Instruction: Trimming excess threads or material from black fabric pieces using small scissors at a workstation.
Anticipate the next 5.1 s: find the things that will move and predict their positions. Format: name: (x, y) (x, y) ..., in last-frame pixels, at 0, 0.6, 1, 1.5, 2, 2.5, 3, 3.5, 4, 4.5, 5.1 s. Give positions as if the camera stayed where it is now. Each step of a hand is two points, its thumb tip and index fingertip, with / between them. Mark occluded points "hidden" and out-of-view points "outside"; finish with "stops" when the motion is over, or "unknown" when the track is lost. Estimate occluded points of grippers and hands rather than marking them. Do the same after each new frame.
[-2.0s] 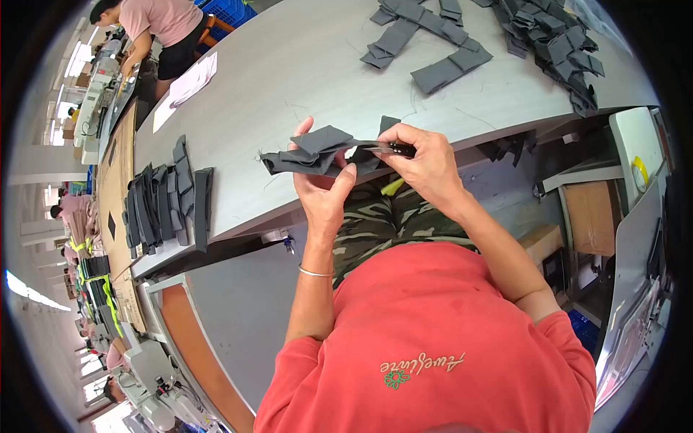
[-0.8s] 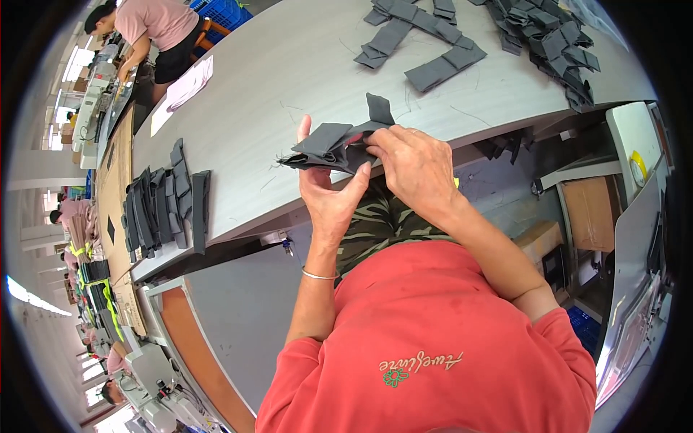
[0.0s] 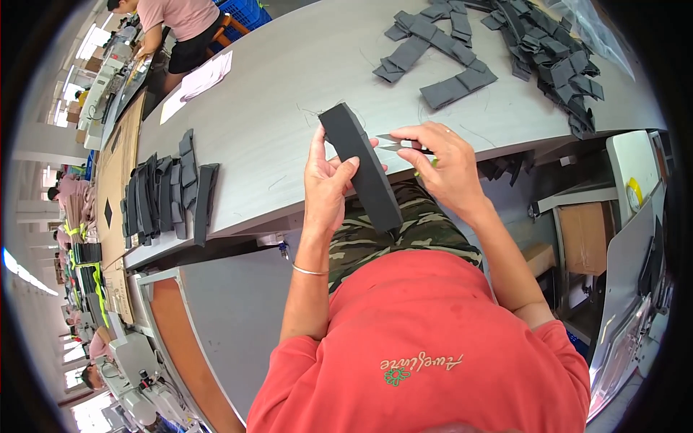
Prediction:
small black thread snips with yellow ribbon: (406, 144) (394, 139) (395, 142) (390, 152) (387, 152) (390, 141) (396, 135) (401, 143) (391, 188) (393, 154) (404, 106)
black and dark gray fabric strip: (361, 167) (368, 173) (368, 173) (367, 180) (365, 183) (366, 194) (367, 200) (372, 202) (368, 184) (369, 176) (379, 150)
left hand: (357, 157)/(329, 122) (362, 164)/(345, 127) (362, 157)/(351, 128) (354, 148)/(367, 150) (354, 150)/(366, 151) (372, 166)/(367, 142) (378, 178)/(375, 147) (388, 185)/(383, 155) (357, 159)/(346, 154) (372, 167)/(348, 150) (373, 162)/(376, 127)
right hand: (403, 149)/(400, 133) (399, 143)/(391, 131) (398, 148)/(393, 135) (395, 159)/(390, 144) (396, 154)/(391, 146) (392, 141)/(387, 131) (397, 137)/(392, 129) (382, 153)/(385, 152) (393, 181)/(377, 173) (378, 156)/(378, 138) (391, 110)/(392, 102)

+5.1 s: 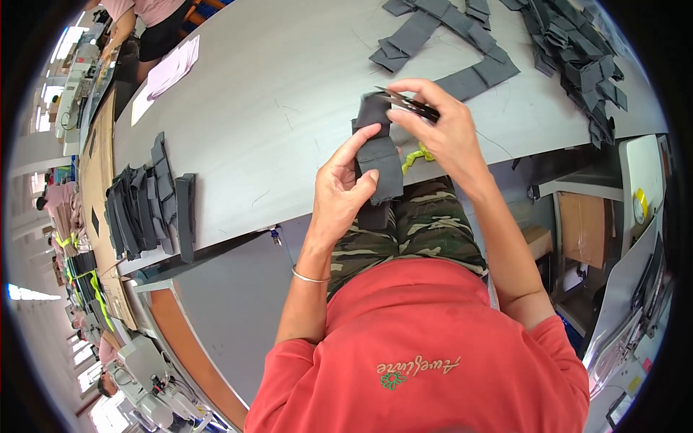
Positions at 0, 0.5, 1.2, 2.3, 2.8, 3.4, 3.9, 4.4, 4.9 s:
small black thread snips with yellow ribbon: (409, 105) (400, 153) (400, 155) (421, 156) (419, 151) (415, 157) (438, 118) (416, 172) (415, 148)
black and dark gray fabric strip: (378, 160) (377, 165) (378, 167) (366, 171) (371, 169) (382, 181) (392, 169) (382, 182) (386, 186)
left hand: (371, 174)/(374, 128) (374, 172)/(374, 125) (375, 174)/(376, 125) (359, 174)/(368, 131) (365, 173)/(376, 134) (377, 174)/(380, 158) (389, 170)/(385, 148) (371, 149)/(382, 159) (375, 157)/(381, 171)
right hand: (394, 111)/(394, 99) (395, 158)/(392, 149) (394, 158)/(389, 150) (415, 159)/(413, 153) (413, 155)/(416, 148) (404, 161)/(394, 147) (419, 120)/(420, 118) (412, 176)/(396, 161) (417, 151)/(409, 138)

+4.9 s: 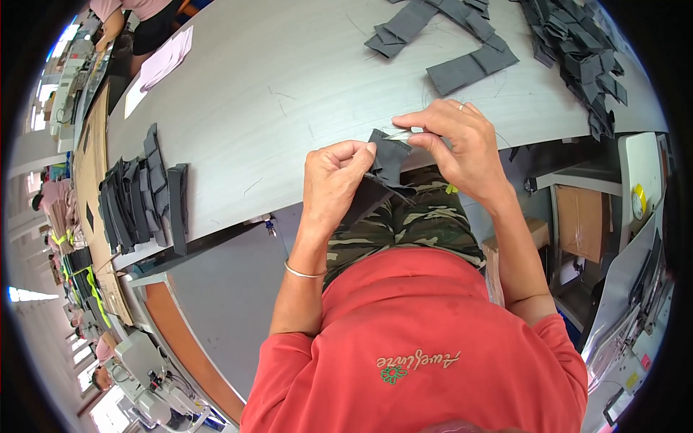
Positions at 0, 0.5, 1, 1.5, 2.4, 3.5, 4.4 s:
small black thread snips with yellow ribbon: (412, 134) (423, 131) (409, 146) (440, 122) (395, 163) (410, 149) (404, 136)
black and dark gray fabric strip: (381, 173) (365, 175) (364, 176) (348, 127) (351, 135) (366, 137) (359, 135)
left hand: (370, 144)/(376, 158) (355, 141)/(365, 157) (352, 144)/(363, 160) (351, 165)/(334, 150) (362, 160)/(339, 157) (366, 164)/(349, 142) (364, 158)/(359, 138)
right hand: (413, 137)/(405, 123) (427, 135)/(420, 127) (421, 146)/(407, 136) (436, 127)/(424, 110) (400, 165)/(394, 157) (385, 161)/(388, 147) (399, 145)/(397, 130)

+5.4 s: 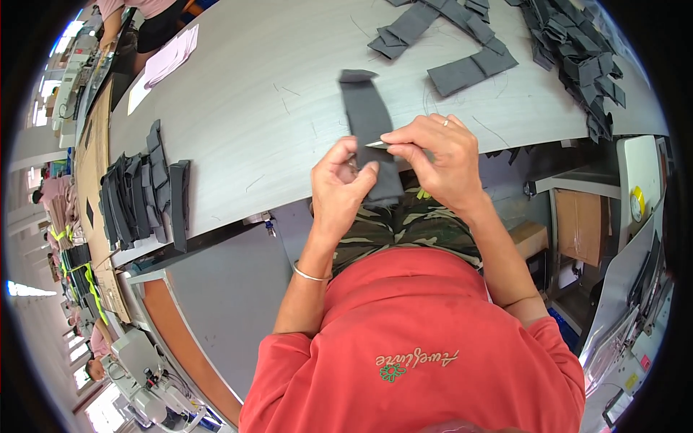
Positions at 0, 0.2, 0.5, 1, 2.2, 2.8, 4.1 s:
small black thread snips with yellow ribbon: (390, 144) (426, 126) (404, 128) (409, 116) (425, 151) (468, 146) (469, 156)
black and dark gray fabric strip: (371, 135) (337, 115) (338, 127) (386, 130) (386, 136) (397, 140) (398, 142)
left hand: (367, 163)/(360, 143) (341, 157)/(331, 135) (348, 158)/(332, 128) (378, 149)/(363, 117) (392, 129)/(387, 105) (404, 133)/(394, 107) (406, 136)/(394, 115)
right hand: (396, 147)/(394, 139) (415, 134)/(410, 122) (394, 131)/(391, 119) (397, 126)/(390, 101) (421, 156)/(411, 148) (456, 153)/(457, 135) (457, 155)/(456, 140)

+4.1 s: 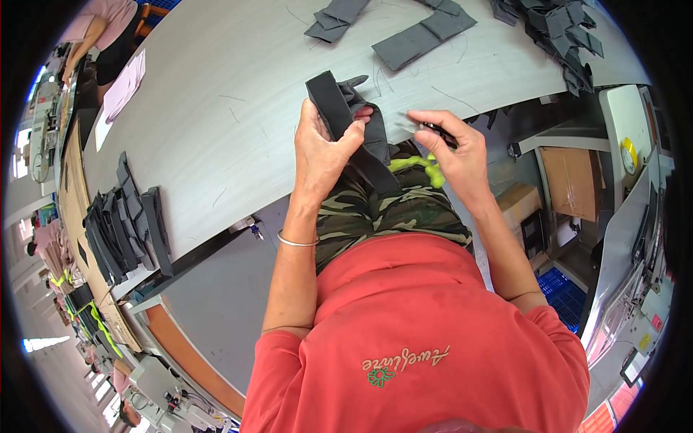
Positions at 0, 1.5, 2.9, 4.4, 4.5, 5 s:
small black thread snips with yellow ribbon: (432, 130) hidden (365, 160) (418, 85) (419, 87) (425, 83)
black and dark gray fabric strip: (353, 129) (352, 130) (311, 135) (104, 219) (83, 233) (98, 242)
left hand: (360, 121)/(344, 100) (357, 131)/(347, 100) (317, 134)/(308, 101) (109, 229)/(86, 216) (89, 236)/(68, 230) (113, 256)/(113, 263)
right hand: (418, 131)/(415, 115) (391, 140)/(386, 137) (367, 163)/(353, 149) (427, 86)/(401, 62) (429, 87)/(403, 63) (433, 85)/(404, 60)

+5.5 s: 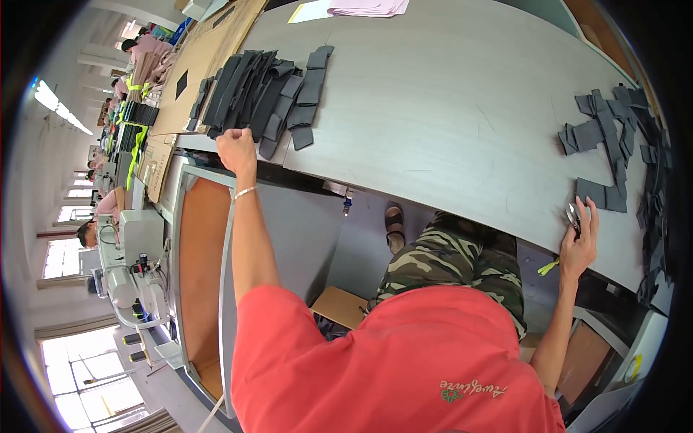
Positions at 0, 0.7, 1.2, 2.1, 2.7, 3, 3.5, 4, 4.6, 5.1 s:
small black thread snips with yellow ribbon: (574, 219) (575, 218) (578, 222) (576, 221) (575, 224) (551, 218) (503, 204) (546, 189) (532, 199) (529, 200)
black and dark gray fabric strip: (225, 90) (222, 89) (226, 86) (228, 87) (300, 87) (460, 140) (508, 170) (490, 155) (211, 62) (226, 86)
left hand: (244, 133)/(241, 136) (233, 118)/(218, 113) (208, 107)/(205, 103) (210, 90)/(209, 95) (278, 104)/(285, 102) (431, 144)/(436, 151) (484, 173)/(483, 188) (465, 155)/(467, 168) (217, 90)/(213, 89) (235, 109)/(231, 104)
right hand: (578, 224)/(579, 197) (578, 224)/(579, 197) (580, 229)/(581, 200) (581, 226)/(580, 199) (577, 227)/(580, 202) (542, 219)/(549, 199) (509, 211)/(510, 201) (540, 191)/(538, 178) (527, 200)/(530, 188) (526, 200)/(528, 188)

